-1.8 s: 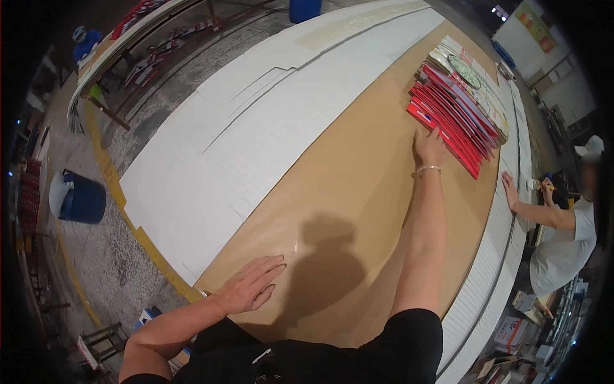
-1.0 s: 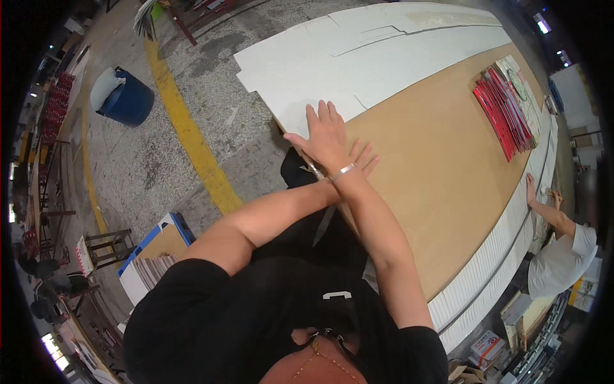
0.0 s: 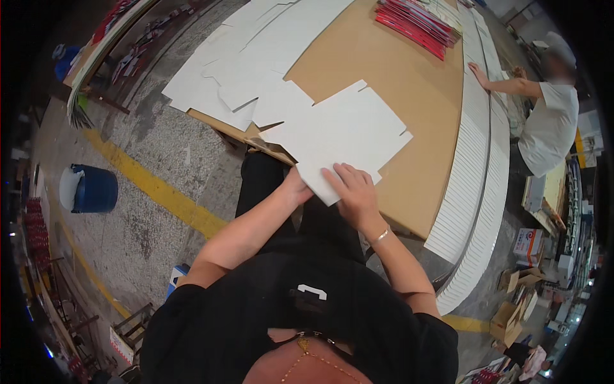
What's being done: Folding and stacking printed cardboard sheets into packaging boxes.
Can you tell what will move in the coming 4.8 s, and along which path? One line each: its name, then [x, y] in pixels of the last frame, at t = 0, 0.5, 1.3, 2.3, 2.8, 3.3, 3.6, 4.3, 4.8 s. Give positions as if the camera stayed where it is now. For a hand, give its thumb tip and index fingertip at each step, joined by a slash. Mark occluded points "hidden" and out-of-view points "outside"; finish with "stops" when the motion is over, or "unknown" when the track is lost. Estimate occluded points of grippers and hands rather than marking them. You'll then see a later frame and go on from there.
red and white printed carton blank: [331, 130] [354, 156] [362, 161] [350, 139] [353, 151] [369, 153] [369, 150] [367, 156] [374, 154]
left hand: [319, 157]/[329, 154] [318, 183]/[334, 165] [328, 180]/[346, 165] [336, 222]/[334, 200] [293, 169]/[301, 153] [307, 156]/[307, 138] [269, 158]/[277, 142] [276, 126]/[276, 121] [317, 172]/[330, 145]
right hand: [342, 199]/[329, 174] [383, 217]/[386, 201] [365, 188]/[366, 184] [363, 182]/[361, 163] [346, 183]/[349, 158] [354, 188]/[355, 168] [354, 186]/[355, 163] [356, 190]/[349, 170] [353, 189]/[342, 172]

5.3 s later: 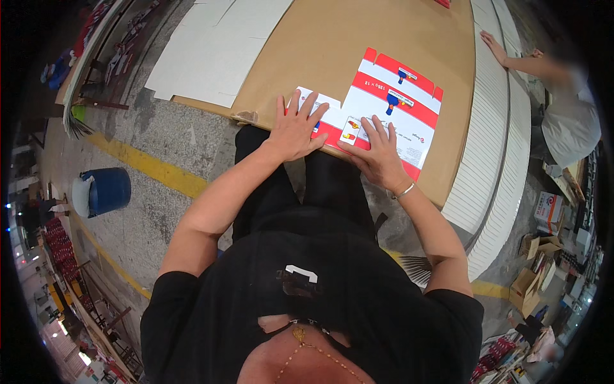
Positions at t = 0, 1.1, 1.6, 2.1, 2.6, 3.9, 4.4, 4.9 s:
red and white printed carton blank: [376, 117] [420, 31] outside outside hidden hidden hidden hidden
red and white printed carton blank: [197, 73] [197, 73] [197, 73] [197, 73] [197, 73] [331, 97] [350, 115] [354, 124]
left hand: [322, 134]/[324, 103] [312, 106]/[312, 75] [313, 110]/[316, 84] [316, 109]/[319, 82] [325, 97]/[323, 72] [350, 165]/[361, 132] [373, 135]/[362, 130] [339, 126]/[350, 110]
right hand: [354, 157]/[340, 140] [437, 58]/[436, 52] outside outside [238, 113]/[233, 80] [403, 163]/[402, 141] [425, 151]/[433, 130] [375, 149]/[374, 137]

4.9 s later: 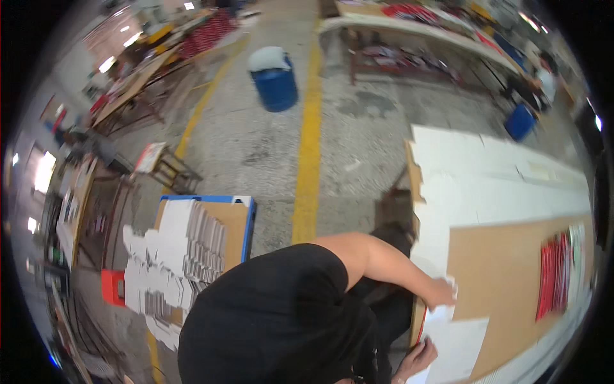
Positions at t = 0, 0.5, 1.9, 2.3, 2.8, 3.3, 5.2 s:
red and white printed carton blank: [446, 326] [433, 341] [452, 336] [449, 340] [456, 343] [452, 341] [540, 294]
left hand: [428, 311]/[442, 313] [404, 325]/[424, 333] [432, 283]/[437, 278] [414, 244]/[439, 249] [438, 290]/[456, 282] [422, 307]/[442, 304] [439, 283]/[454, 281]
right hand: [421, 343]/[429, 338] [413, 340]/[405, 330] [414, 335]/[429, 326] [409, 334]/[430, 327] [415, 337]/[429, 324] [409, 337]/[419, 323] [501, 250]/[504, 249]

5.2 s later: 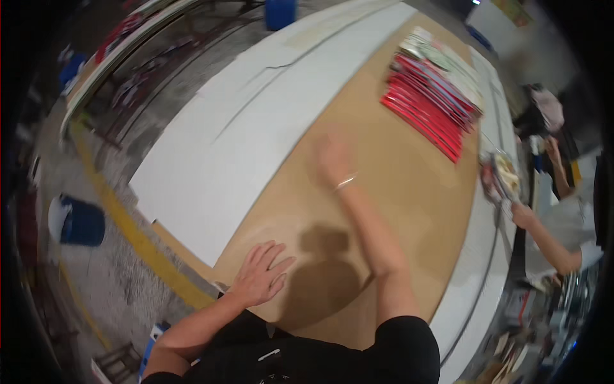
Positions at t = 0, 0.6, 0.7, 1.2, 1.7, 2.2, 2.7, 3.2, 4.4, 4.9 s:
red and white printed carton blank: [184, 206] [185, 211] [184, 228] [304, 300] [330, 306] [329, 325] [327, 303] [209, 267] [323, 300] [346, 300]
left hand: [283, 278]/[293, 259] [276, 260]/[282, 246] [265, 260]/[269, 248] [289, 288]/[305, 277] [289, 315]/[310, 297] [314, 325]/[327, 320] [346, 302]/[353, 288] [297, 277]/[293, 266] [299, 343]/[307, 329] [310, 286]/[312, 278]
right hand: [319, 152]/[322, 144] [199, 252]/[199, 241] [222, 256]/[222, 248] [306, 344]/[291, 333] [367, 341]/[364, 328] [342, 327]/[344, 320] [334, 321]/[335, 310] [233, 303]/[228, 293] [351, 322]/[354, 301] [355, 312]/[363, 296]

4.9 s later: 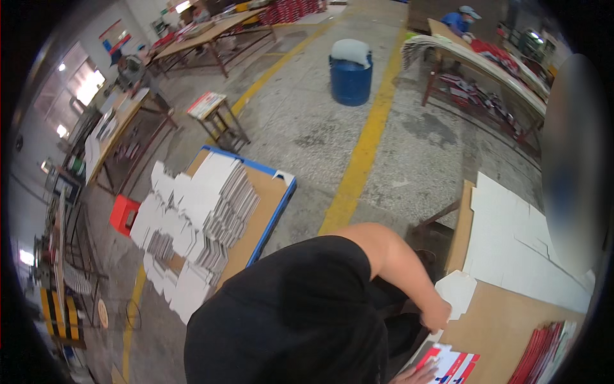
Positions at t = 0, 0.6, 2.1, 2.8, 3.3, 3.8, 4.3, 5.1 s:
red and white printed carton blank: [449, 357] [445, 351] [435, 365] [493, 353] [525, 339] hidden hidden hidden
red and white printed carton blank: hidden hidden [487, 222] [487, 222] [487, 222] [487, 222] [488, 225] [466, 290]
left hand: [425, 327]/[429, 326] [420, 328]/[436, 334] [419, 331]/[437, 336] [444, 308]/[459, 306] [441, 308]/[457, 306] [448, 315]/[455, 311] [443, 319]/[448, 314] [451, 286]/[456, 291]
right hand: [416, 368]/[434, 367] [415, 365]/[435, 361] [401, 353]/[423, 347] [482, 378]/[486, 376] [526, 331]/[527, 337] [471, 255]/[492, 236] [445, 240]/[468, 224] [449, 369]/[461, 357]

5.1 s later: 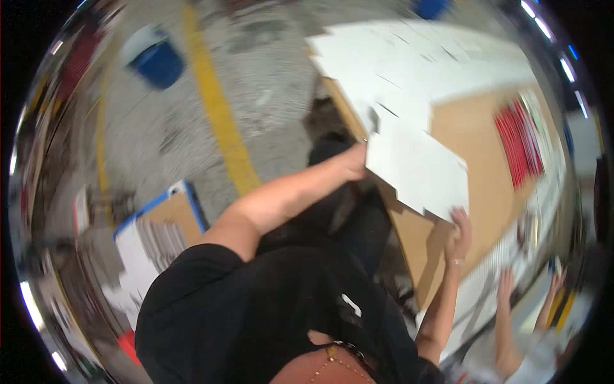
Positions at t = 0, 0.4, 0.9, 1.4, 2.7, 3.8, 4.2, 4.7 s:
red and white printed carton blank: [408, 154] [449, 211] [433, 228] [437, 235] [432, 217] [440, 231] [450, 232] [449, 232]
left hand: [391, 157]/[400, 157] [397, 249]/[405, 244] [402, 231]/[408, 223] [397, 210]/[414, 208] [372, 189]/[393, 181] [397, 159]/[391, 127] [398, 192]/[419, 187] [396, 211]/[414, 199]
right hand: [451, 226]/[454, 209] [408, 256]/[419, 241] [421, 276]/[435, 276] [412, 252]/[415, 247] [394, 226]/[413, 208] [401, 248]/[420, 229] [405, 245]/[411, 227] [397, 242]/[405, 226]

